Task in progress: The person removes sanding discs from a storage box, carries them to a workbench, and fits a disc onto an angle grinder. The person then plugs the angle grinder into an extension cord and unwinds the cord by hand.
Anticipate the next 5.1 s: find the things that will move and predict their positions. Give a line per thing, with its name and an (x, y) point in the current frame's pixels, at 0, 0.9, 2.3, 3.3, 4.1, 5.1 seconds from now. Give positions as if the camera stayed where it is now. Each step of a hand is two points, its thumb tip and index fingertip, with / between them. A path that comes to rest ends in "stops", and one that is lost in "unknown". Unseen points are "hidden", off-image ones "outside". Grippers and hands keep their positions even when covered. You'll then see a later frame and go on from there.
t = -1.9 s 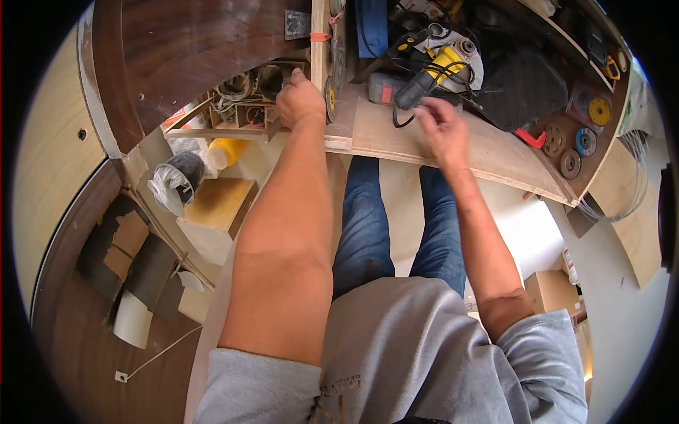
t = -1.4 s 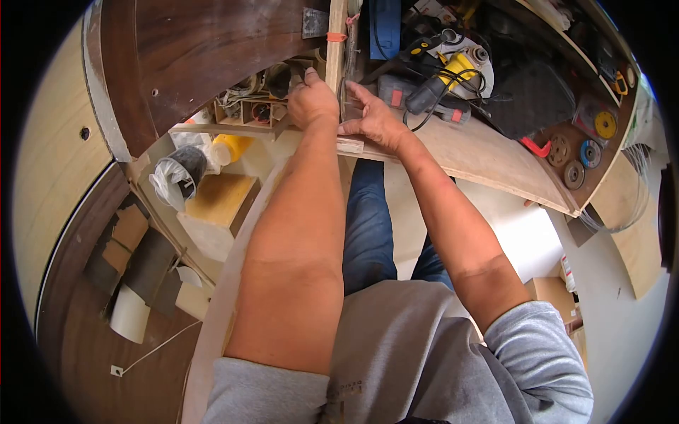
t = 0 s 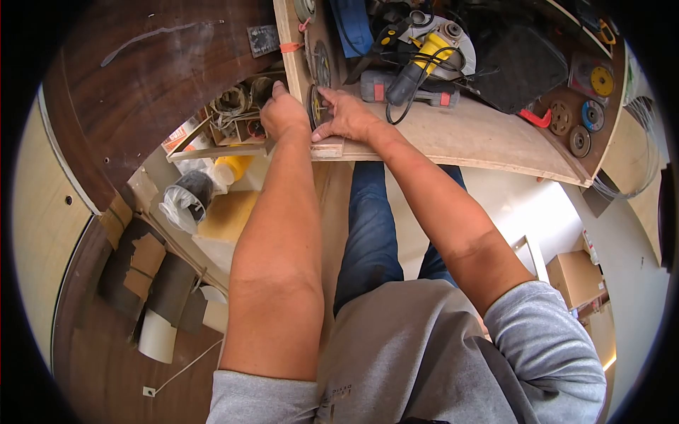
gray-brown flap sanding disc: (321, 64) (314, 57) (341, 79) (343, 72) (312, 55) (311, 57)
right hand: (317, 141)/(323, 86) (301, 42)/(328, 35) (359, 62)/(353, 60) (354, 63)/(339, 53) (329, 54)/(331, 50) outside

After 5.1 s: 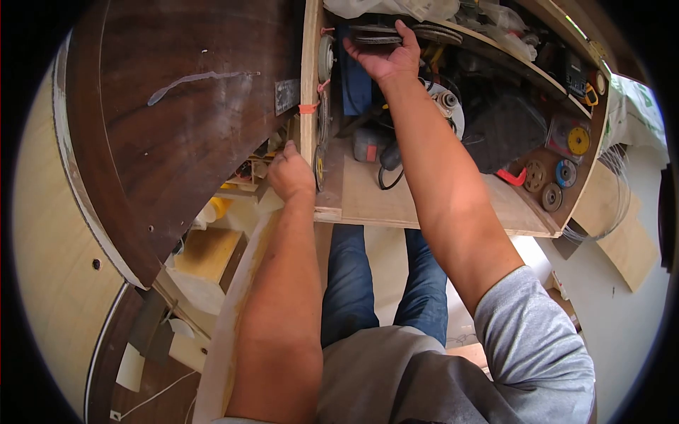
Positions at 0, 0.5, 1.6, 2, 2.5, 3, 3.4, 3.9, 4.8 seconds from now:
whitish flap sanding disc: (376, 30) (361, 41) (474, 339) (496, 411) (502, 409) (491, 407) (494, 406) (489, 397) (481, 382)
brown flap sanding disc with metal center: (378, 40) (370, 51) (486, 345) (504, 420) (532, 399) (521, 392) (523, 393) (515, 392) (506, 383)
right hand: (401, 21)/(378, 14) (386, 22)/(366, 28) (500, 341)/(486, 321) outside/(508, 417) (558, 405)/(548, 392) (545, 395)/(545, 382) (548, 396)/(544, 385) (540, 395)/(546, 381) (524, 391)/(539, 368)

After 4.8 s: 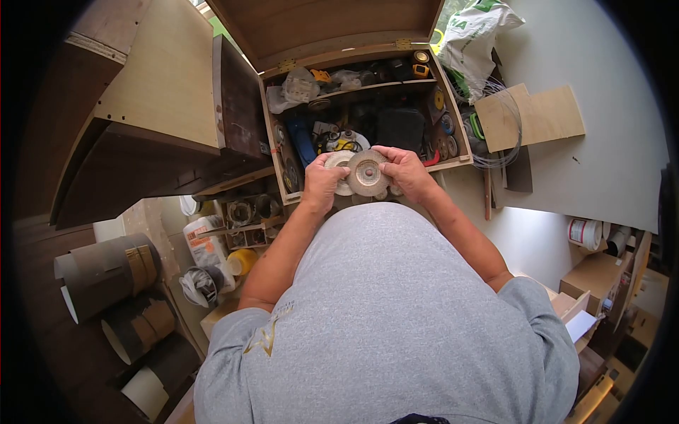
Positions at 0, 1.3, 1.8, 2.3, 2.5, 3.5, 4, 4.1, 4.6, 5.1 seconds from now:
whitish flap sanding disc: (341, 172) (349, 175) (353, 179) (309, 152) (301, 136) (290, 120) (296, 115) stops
brown flap sanding disc with metal center: (368, 173) (375, 181) (377, 186) (388, 184) (384, 163) (386, 160) stops
pair of flap discs with green label: (319, 104) (319, 104) (319, 104) (319, 104) (319, 104) (319, 104) (319, 104) (319, 104) (321, 103) (332, 121)
left hand: (348, 168)/(343, 153) (356, 167)/(355, 154) (349, 170)/(360, 166) (307, 150)/(307, 147) (300, 138)/(301, 136) (294, 120)/(298, 120) (314, 118)/(310, 117) (315, 113)/(309, 111) (315, 105)/(312, 101) (327, 119)/(323, 115)
right hand: (378, 165)/(371, 149) (380, 160)/(380, 166) (379, 167)/(376, 172) (392, 178)/(394, 177) (387, 163)/(391, 161) stops

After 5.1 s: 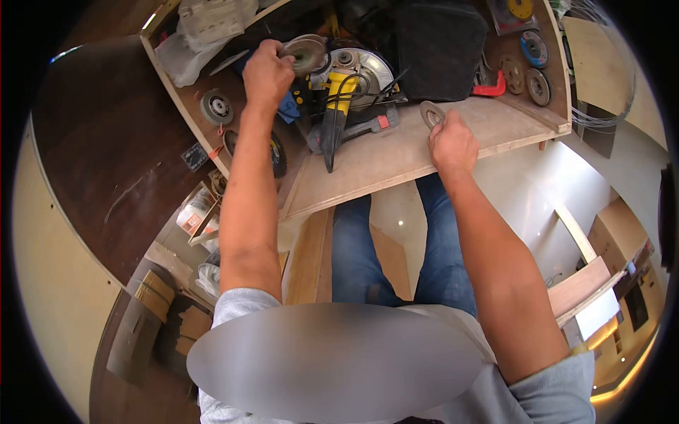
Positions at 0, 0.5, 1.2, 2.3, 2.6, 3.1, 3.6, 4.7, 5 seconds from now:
brown flap sanding disc with metal center: (432, 116) (484, 193) outside outside outside outside outside (534, 312) (541, 298)
pair of flap discs with green label: (303, 55) (369, 246) outside outside outside outside outside (324, 239) (317, 220)
left hand: (289, 56)/(279, 50) (341, 266)/(347, 245) outside outside outside outside outside (312, 233)/(307, 222) (309, 217)/(300, 207)
right hand: (439, 124)/(448, 124) (498, 201)/(493, 151) unknown

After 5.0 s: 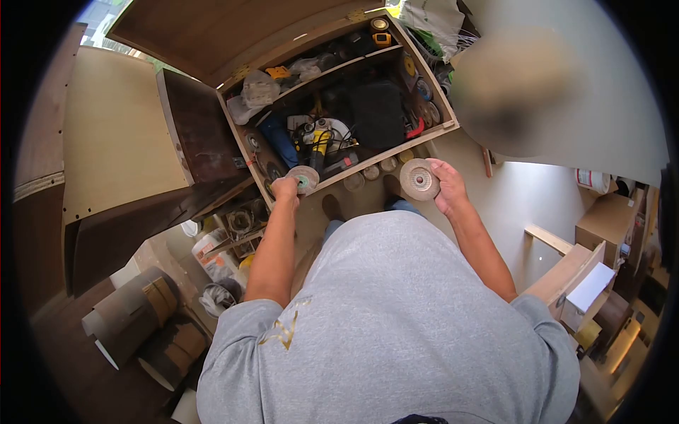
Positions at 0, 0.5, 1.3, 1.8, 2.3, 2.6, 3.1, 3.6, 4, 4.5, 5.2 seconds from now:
brown flap sanding disc with metal center: (420, 179) (405, 158) (383, 136) (384, 137) (383, 137) (383, 136) (383, 137) (384, 137) (381, 132) (388, 204) (495, 268)
pair of flap discs with green label: (302, 180) (331, 166) (288, 111) (288, 104) (287, 102) (287, 103) (286, 102) (286, 102) (286, 102) hidden hidden
left hand: (298, 179)/(295, 176) (326, 167)/(321, 165) (284, 116)/(284, 111) (281, 111)/(281, 106) (283, 110)/(279, 110) (282, 109)/(278, 108) (281, 108)/(276, 108) (294, 121)/(283, 115) (320, 215)/(309, 205) (390, 197)/(385, 199) (503, 262)/(490, 262)
right hand: (431, 164)/(427, 161) (406, 150)/(406, 148) (387, 136)/(392, 137) (387, 137)/(392, 136) (387, 137)/(392, 137) (386, 138)/(392, 137) (387, 138)/(392, 137) (386, 137)/(391, 137) (385, 132)/(392, 134) (389, 211)/(395, 209) (501, 275)/(493, 276)

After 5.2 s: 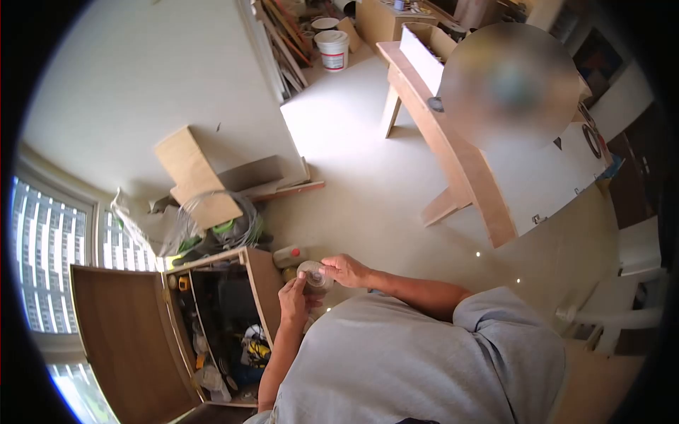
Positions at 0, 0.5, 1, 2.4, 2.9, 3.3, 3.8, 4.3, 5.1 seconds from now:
brown flap sanding disc with metal center: (314, 277) (354, 191) (357, 108) (347, 18) (355, 5) outside (394, 0) (430, 1) (471, 8)
left hand: (302, 273)/(312, 278) (341, 187)/(346, 195) (349, 102)/(351, 108) (341, 14)/(343, 18) (350, 2)/(352, 5) outside outside outside/(426, 1) (469, 5)/(467, 6)
right hand: (320, 271)/(328, 274) (359, 180)/(359, 190) (360, 94)/(363, 102) (354, 16)/(354, 21) (361, 7)/(359, 10) (375, 1)/(372, 4) (397, 2)/(396, 5) (434, 1)/(431, 3) (475, 10)/(473, 11)

